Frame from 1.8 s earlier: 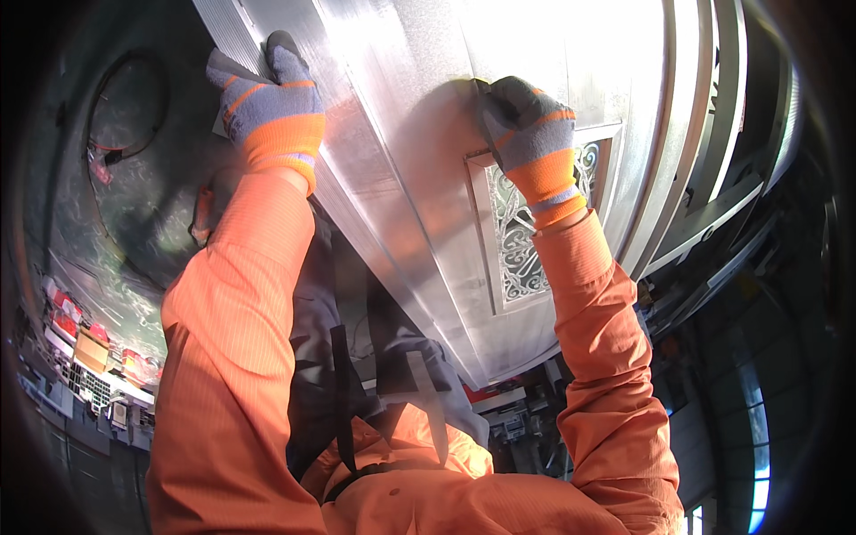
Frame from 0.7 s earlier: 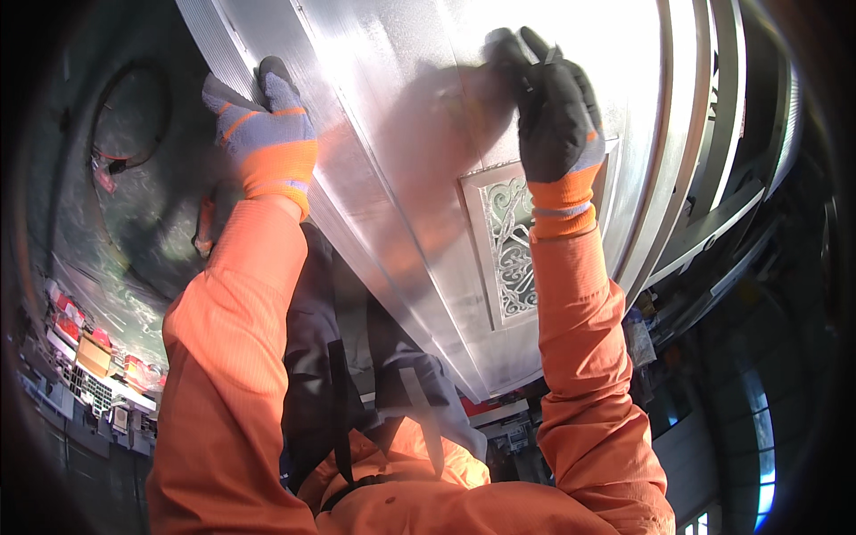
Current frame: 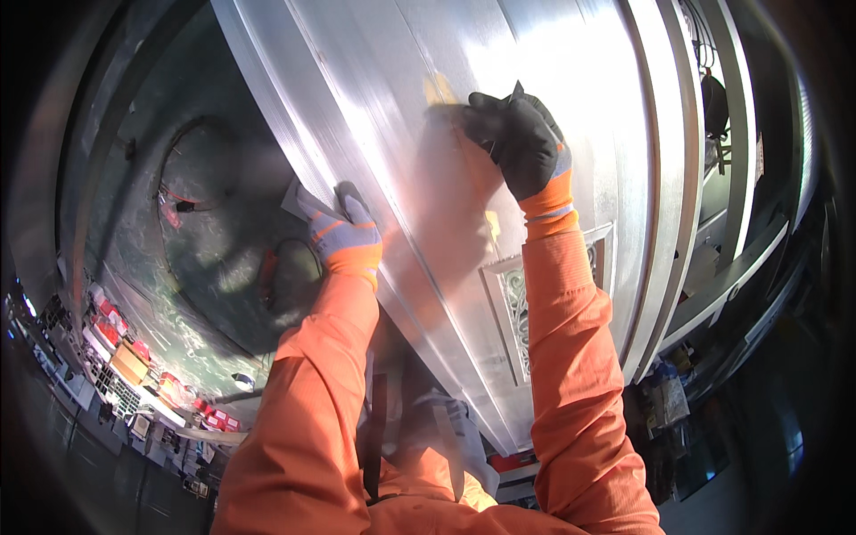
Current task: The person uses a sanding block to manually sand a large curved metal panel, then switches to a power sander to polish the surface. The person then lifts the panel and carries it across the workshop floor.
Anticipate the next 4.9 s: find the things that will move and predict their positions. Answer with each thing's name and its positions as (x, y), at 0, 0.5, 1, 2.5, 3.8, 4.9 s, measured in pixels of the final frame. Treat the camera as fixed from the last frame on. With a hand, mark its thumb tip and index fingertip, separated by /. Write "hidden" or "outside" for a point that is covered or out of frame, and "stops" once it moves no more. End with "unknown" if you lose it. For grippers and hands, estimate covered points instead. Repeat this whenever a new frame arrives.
small dark scraper blade: (516, 92) (507, 78) (491, 68) (430, 15) (431, 28) (432, 30)
left hand: (348, 191)/(297, 185) (331, 196)/(301, 187) outside/(203, 15) unknown
right hand: (515, 107)/(493, 107) (512, 85)/(496, 85) (491, 70)/(473, 69) (443, 19)/(441, 16) (450, 27)/(440, 20) (440, 29)/(447, 33)

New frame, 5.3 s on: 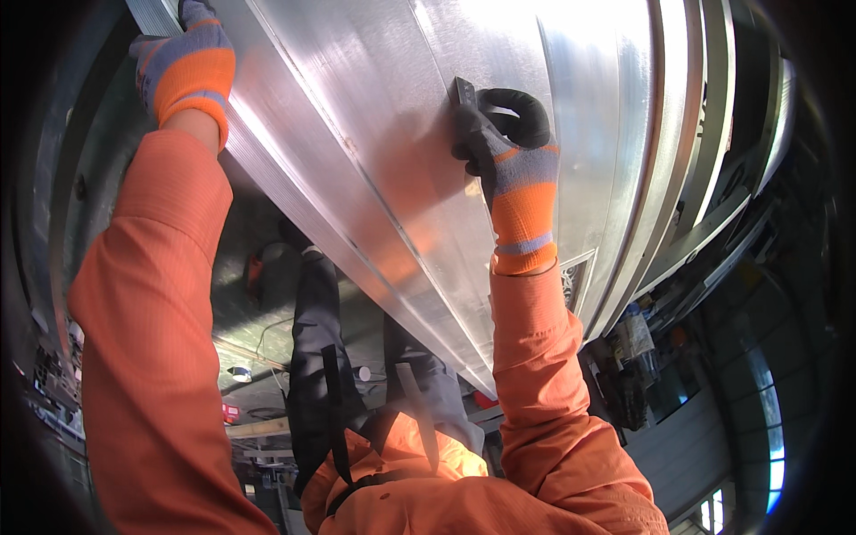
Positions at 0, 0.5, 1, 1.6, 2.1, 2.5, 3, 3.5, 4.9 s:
small dark scraper blade: (464, 96) (459, 96) (453, 87) (452, 81) (447, 73) (444, 76) (441, 75) stops
right hand: (465, 108)/(479, 103) (479, 132)/(465, 94) (471, 115)/(461, 86) (470, 108)/(459, 81) (464, 108)/(455, 77) (458, 110)/(450, 81) (455, 109)/(447, 80) stops

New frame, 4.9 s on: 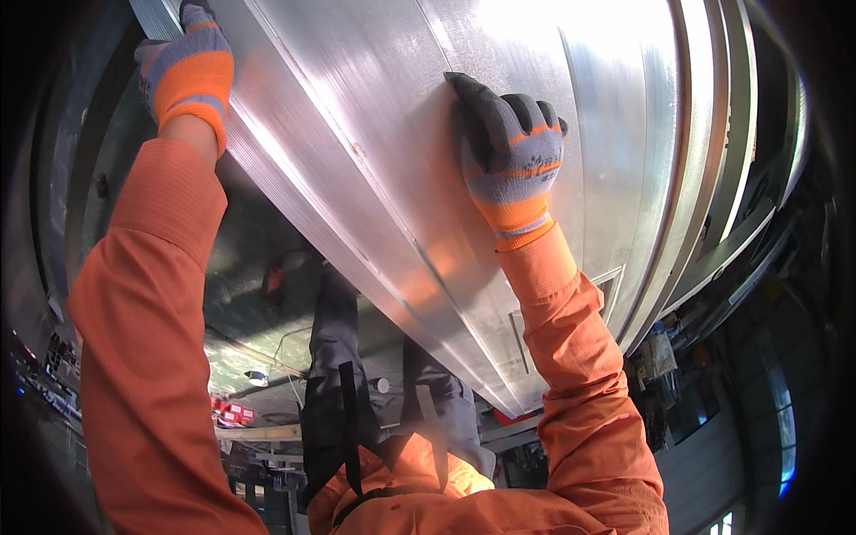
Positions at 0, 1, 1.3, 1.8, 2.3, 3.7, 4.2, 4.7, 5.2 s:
small dark scraper blade: (451, 79) hidden hidden (490, 240) hidden outside stops
left hand: (195, 8)/(152, 54) (196, 5)/(155, 56) (190, 1)/(144, 60) (202, 10)/(157, 62) (214, 15)/(174, 60) (220, 14)/(183, 62) stops
right hand: (473, 111)/(459, 81) (487, 153)/(484, 120) outside (505, 248)/(477, 247) (471, 128)/(441, 113) outside outside outside outside

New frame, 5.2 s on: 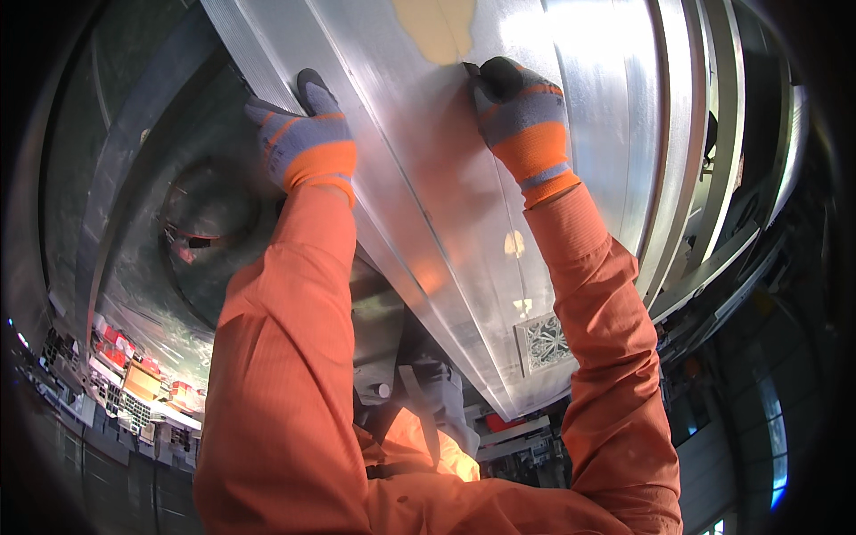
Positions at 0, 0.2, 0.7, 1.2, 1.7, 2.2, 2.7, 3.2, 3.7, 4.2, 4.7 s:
small dark scraper blade: (472, 74) (467, 69) (472, 78) (472, 78) (472, 74) (472, 72) (473, 74) (473, 72) (472, 72) (471, 67) (507, 101)
right hand: (474, 76)/(485, 83) (469, 80)/(477, 84) (474, 92)/(479, 88) (473, 89)/(485, 94) (474, 85)/(482, 86) (482, 80)/(480, 76) (486, 86)/(489, 83) (482, 86)/(487, 83) (481, 77)/(485, 79) (488, 78)/(477, 72) (493, 83)/(484, 86)

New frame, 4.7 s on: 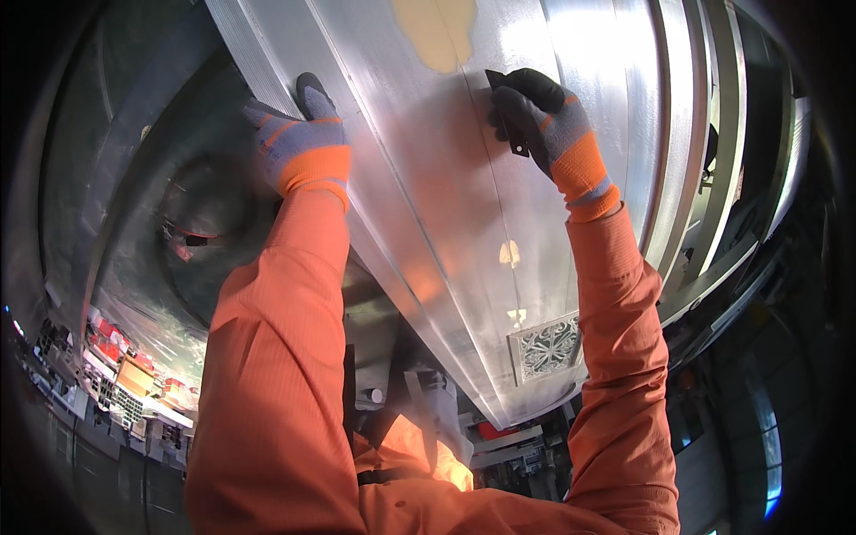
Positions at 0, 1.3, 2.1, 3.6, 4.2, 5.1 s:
small dark scraper blade: (506, 110) outside outside outside outside outside
left hand: (309, 79)/(251, 110) (324, 100)/(266, 119) (327, 97)/(269, 112) stops
right hand: (492, 91)/(483, 93) outside outside outside outside outside

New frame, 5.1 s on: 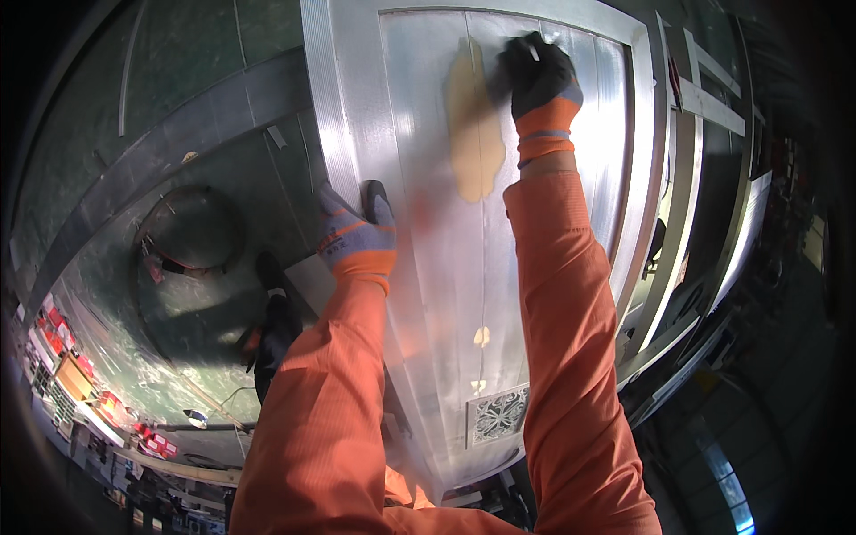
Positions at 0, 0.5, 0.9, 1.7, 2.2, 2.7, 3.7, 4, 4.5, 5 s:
small dark scraper blade: (532, 51) (509, 58) (482, 73) (479, 71) (482, 72) (478, 74) (477, 74) (476, 76) (452, 69) (426, 62)
right hand: (492, 52)/(494, 44) (509, 46)/(500, 44) (479, 65)/(489, 74) (481, 64)/(481, 69) (482, 69)/(487, 74) (479, 72)/(484, 77) (473, 66)/(477, 67) (475, 66)/(477, 73) (505, 71)/(507, 64) (510, 52)/(503, 41)

